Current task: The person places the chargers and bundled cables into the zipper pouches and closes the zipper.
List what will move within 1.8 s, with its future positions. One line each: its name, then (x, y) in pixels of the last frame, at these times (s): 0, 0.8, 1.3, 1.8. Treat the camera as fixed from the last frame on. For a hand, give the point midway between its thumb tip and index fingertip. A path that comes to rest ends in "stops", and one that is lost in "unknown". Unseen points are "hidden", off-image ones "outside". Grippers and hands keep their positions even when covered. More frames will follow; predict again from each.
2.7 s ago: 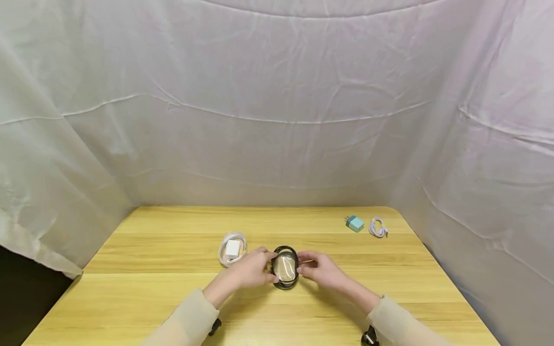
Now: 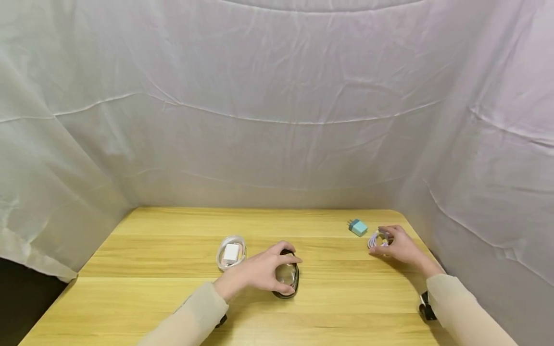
coiled lavender cable: (378, 241) (358, 244) (337, 251) (318, 260)
right hand: (375, 238) (360, 242) (337, 250) (319, 257)

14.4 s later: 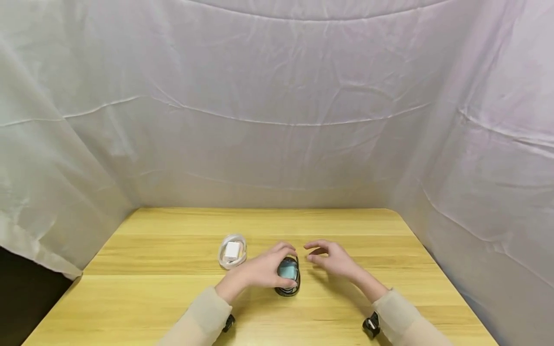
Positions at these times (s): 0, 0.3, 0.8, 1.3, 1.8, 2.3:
left hand: (299, 269) (299, 276) (299, 279) (299, 280) (294, 276) (287, 272)
right hand: (308, 252) (305, 254) (298, 255) (295, 256) (301, 258) (303, 261)

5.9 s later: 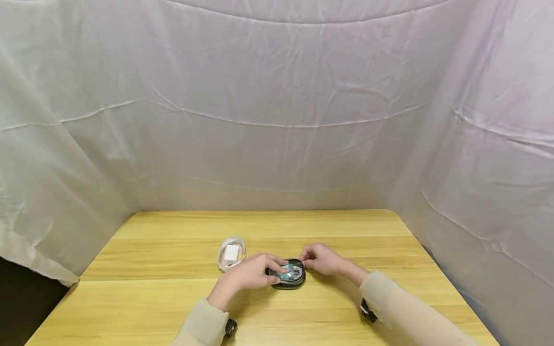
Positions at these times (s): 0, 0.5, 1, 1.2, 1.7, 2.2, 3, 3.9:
right hand: (303, 264) (305, 265) (306, 267) (306, 268) (308, 269) (309, 271) (312, 277) (305, 271)

